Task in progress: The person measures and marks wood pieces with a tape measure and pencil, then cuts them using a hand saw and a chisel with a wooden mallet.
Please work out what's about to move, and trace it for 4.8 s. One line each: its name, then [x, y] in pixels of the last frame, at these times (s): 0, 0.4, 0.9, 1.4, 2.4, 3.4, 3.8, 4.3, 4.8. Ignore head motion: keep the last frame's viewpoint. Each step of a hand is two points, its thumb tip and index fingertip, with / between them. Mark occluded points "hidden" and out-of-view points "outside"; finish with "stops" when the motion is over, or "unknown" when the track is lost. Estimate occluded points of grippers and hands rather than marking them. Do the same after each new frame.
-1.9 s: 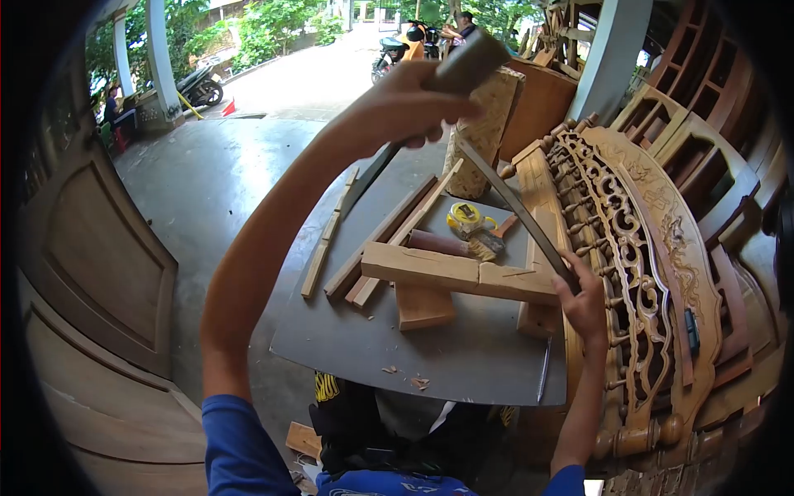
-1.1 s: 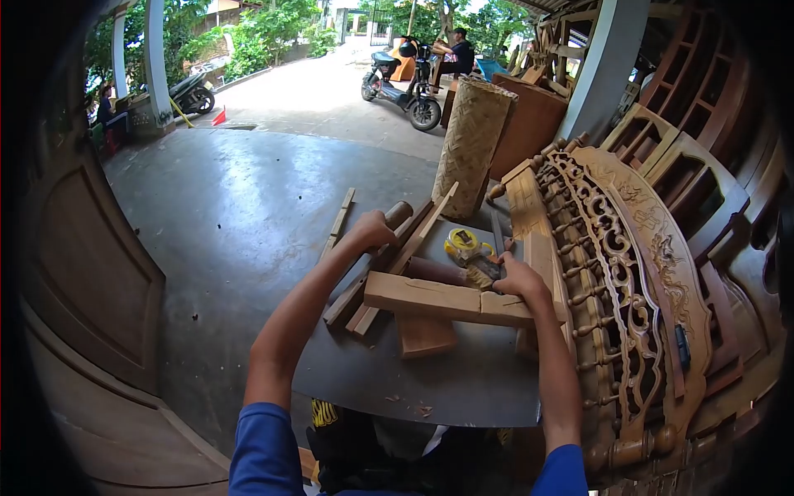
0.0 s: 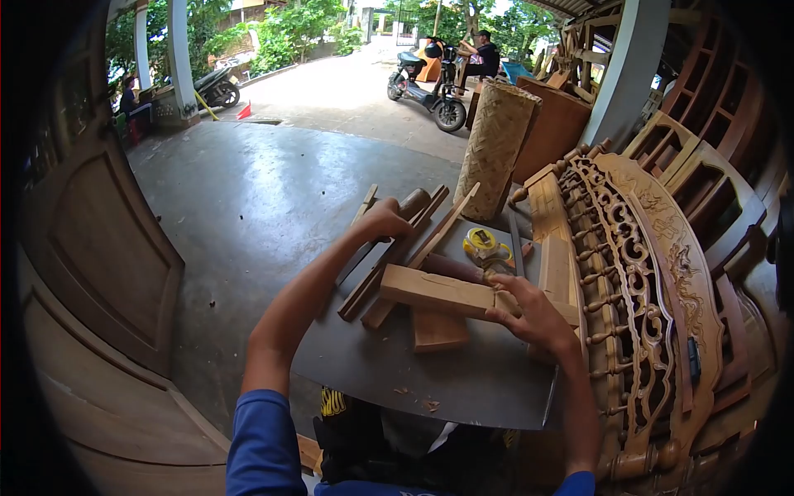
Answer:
wooden-handled chisel: [382, 232] [365, 211] [303, 240] [325, 279] [430, 305] [487, 309] [410, 281] [383, 297] [332, 308]
dark brown wooden strip: [395, 250] [383, 232] [355, 231] [393, 356] [408, 362] [407, 361] [396, 361] [402, 362] [407, 363]
left hand: [413, 232]/[397, 222] [394, 199]/[388, 202] [337, 213]/[329, 210] [324, 228]/[350, 220] [468, 284]/[457, 260] [522, 331]/[516, 282] [432, 318]/[410, 202] [378, 318]/[398, 281] [335, 292]/[331, 284]
right hand: [489, 315]/[495, 277] [487, 321]/[492, 281] [369, 343]/[384, 302] [468, 390]/[475, 371] [476, 394]/[478, 378] [487, 396]/[484, 376] [485, 398]/[481, 379] unknown

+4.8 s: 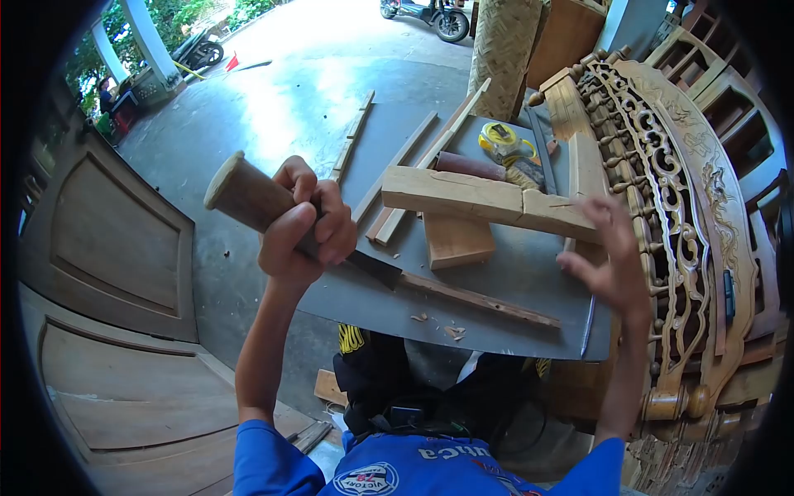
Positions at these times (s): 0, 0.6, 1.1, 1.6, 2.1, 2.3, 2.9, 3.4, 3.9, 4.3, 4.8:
wooden-handled chisel: [304, 226] [285, 217] [301, 213] [301, 208] [310, 204] [316, 205] [306, 206] [315, 183] [336, 192] [324, 207] [317, 217]
long curved wooden beam: [496, 202] outside [264, 59] [322, 58] [304, 65] [283, 24] [530, 193] [525, 214] [531, 214] [527, 213] [408, 35]
left hand: [302, 202]/[300, 195] [294, 186]/[290, 180] [324, 191]/[310, 179] [320, 183]/[312, 174] [342, 192]/[320, 168] [347, 194]/[326, 177] [319, 178]/[310, 167] [327, 151]/[323, 139] [349, 169]/[339, 152] [349, 193]/[334, 171] [350, 197]/[331, 180]
right hand: [566, 256]/[579, 198] [552, 88]/outside [474, 27]/outside [497, 46]/outside [516, 57]/outside [526, 48]/outside [506, 262]/[515, 209] [504, 264]/[510, 235] [509, 265]/[517, 232] [506, 266]/[510, 231] [574, 91]/outside

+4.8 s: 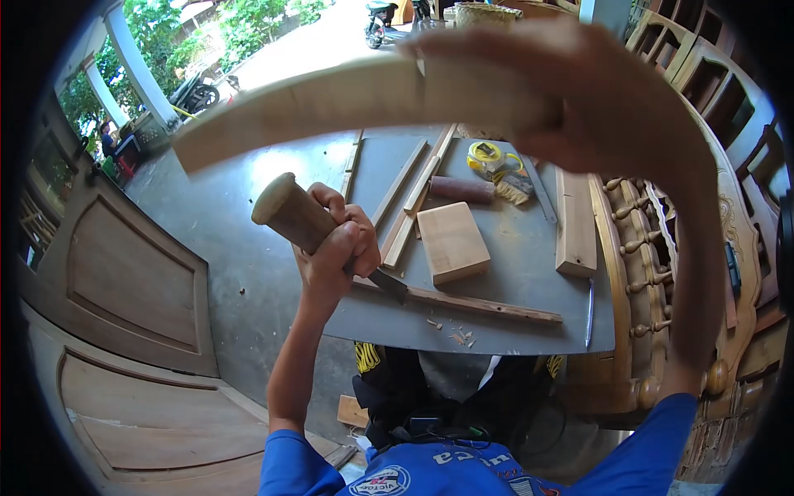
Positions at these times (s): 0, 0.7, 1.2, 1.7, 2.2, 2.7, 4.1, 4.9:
wooden-handled chisel: [325, 242] [333, 240] [338, 240] [339, 239] [329, 234] [314, 261] [328, 242] [357, 233]
long curved wooden beam: [372, 97] [368, 6] [521, 38] [398, 53] [526, 217] [503, 230] [558, 122] [435, 22]
left hand: [350, 223]/[334, 210] [362, 227]/[343, 212] [360, 222]/[343, 211] [366, 230]/[347, 215] [336, 211]/[324, 201] [266, 232]/[270, 236] [341, 220]/[326, 205] [389, 221]/[366, 200]
right hand: [516, 108]/[407, 47] [513, 50]/outside [515, 50]/outside [524, 84]/[435, 28] [506, 257]/[522, 218] [493, 261]/[509, 225] [531, 205]/[584, 112] [539, 89]/[486, 4]

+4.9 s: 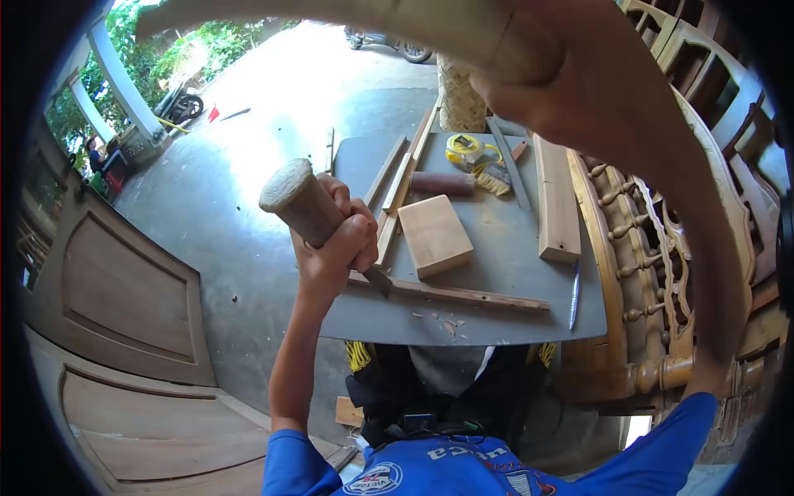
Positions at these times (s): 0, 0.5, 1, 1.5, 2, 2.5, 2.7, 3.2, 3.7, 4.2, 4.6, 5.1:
wooden-handled chisel: [330, 231] [303, 234] [305, 253] [323, 233] [307, 239] [292, 256] [292, 254] [288, 281] [289, 269] [284, 271] [278, 273] [285, 268]
long curved wooden beam: [385, 19] [507, 196] [482, 214] [493, 212] [502, 214] [506, 216] [506, 216] [506, 215] [387, 89] [197, 136] [109, 119] [375, 161]
left hand: [360, 217]/[338, 198] [305, 208]/[296, 200] [273, 221]/[273, 222] [298, 192]/[305, 191] [290, 204]/[295, 195] [281, 234]/[274, 220] [284, 235]/[280, 222] [256, 253]/[254, 250] [311, 243]/[287, 231] [291, 249]/[276, 239] [290, 253]/[277, 243] [298, 247]/[282, 239]
right hand: [495, 73]/outside [485, 248]/[496, 219] [471, 255]/[482, 227] [480, 257]/[486, 230] [487, 256]/[496, 227] [488, 253]/[499, 227] unknown

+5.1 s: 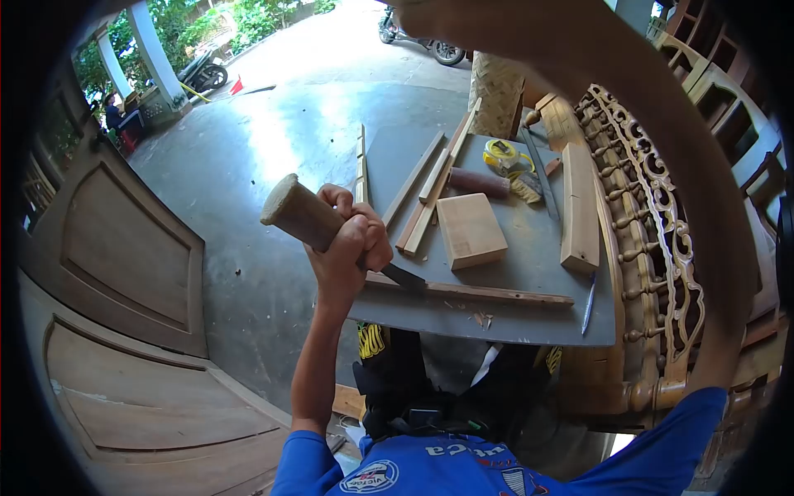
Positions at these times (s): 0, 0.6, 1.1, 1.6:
wooden-handled chisel: [340, 236] [338, 233] [330, 277] [333, 270]
long curved wooden beam: [470, 143] [555, 221] [553, 228] [541, 237]
left hand: [359, 216]/[341, 205] [343, 205]/[330, 195] [293, 253]/[293, 255] [261, 241]/[292, 240]
right hand: [436, 44]/[353, 20] [551, 244]/[550, 231] [551, 253]/[546, 240] [542, 254]/[537, 240]

